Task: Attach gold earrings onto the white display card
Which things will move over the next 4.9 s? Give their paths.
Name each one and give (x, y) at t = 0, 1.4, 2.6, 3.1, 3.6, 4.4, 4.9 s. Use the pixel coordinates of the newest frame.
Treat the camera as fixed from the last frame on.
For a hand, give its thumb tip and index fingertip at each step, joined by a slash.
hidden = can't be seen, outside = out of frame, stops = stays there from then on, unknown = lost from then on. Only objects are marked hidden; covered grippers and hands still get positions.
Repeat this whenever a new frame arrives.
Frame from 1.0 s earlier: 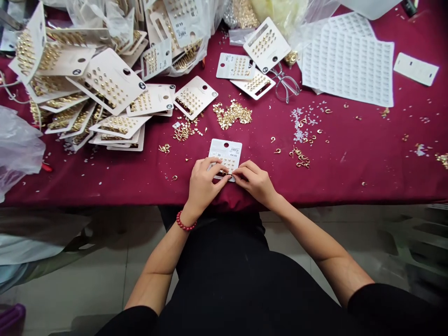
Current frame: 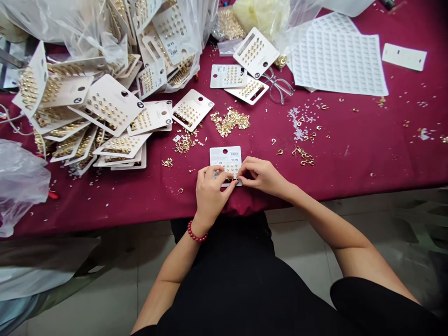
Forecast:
right hand: (240, 177)/(240, 178) (293, 116)/(287, 112) (269, 132)/(287, 128) (241, 175)/(257, 174) (239, 173)/(249, 176) (239, 173)/(240, 174) (237, 174)/(239, 177)

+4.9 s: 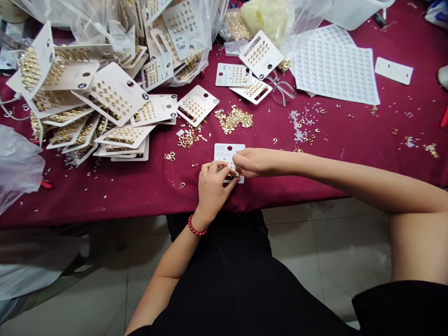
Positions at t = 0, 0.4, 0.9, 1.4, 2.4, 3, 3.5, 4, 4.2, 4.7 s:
white earring display card: (230, 162) (229, 162) (229, 162) (207, 151) (110, 98) (49, 64) (49, 64) (40, 37) (30, 32) (37, 33)
bunch of gold earring cards: (66, 75) (66, 75) (66, 75) (66, 75) (66, 75) (66, 75) (66, 75) (65, 91) (50, 86) (50, 88)
left hand: (237, 177)/(234, 174) (238, 176)/(233, 171) (237, 177)/(232, 172) (194, 163)/(191, 152) unknown
right hand: (240, 170)/(242, 172) (236, 170)/(234, 173) (237, 170)/(240, 173) (253, 177)/(256, 177) (186, 101)/(169, 102) (181, 111)/(164, 107) (178, 111)/(160, 107) (171, 126)/(148, 98) (168, 131)/(140, 108) (169, 123)/(133, 110)

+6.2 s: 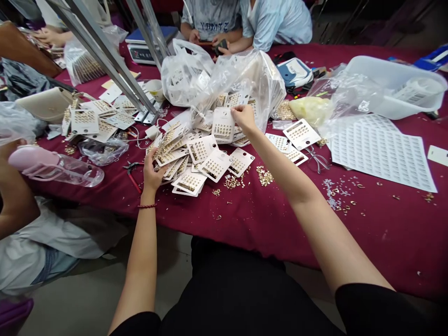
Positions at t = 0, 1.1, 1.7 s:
white card of gold studs: (223, 124) (258, 177) (258, 177)
left hand: (169, 164)/(156, 148) (152, 154)/(149, 149) (150, 155)/(149, 151)
right hand: (233, 110)/(229, 113) (187, 125)/(189, 126) (226, 114)/(224, 110)

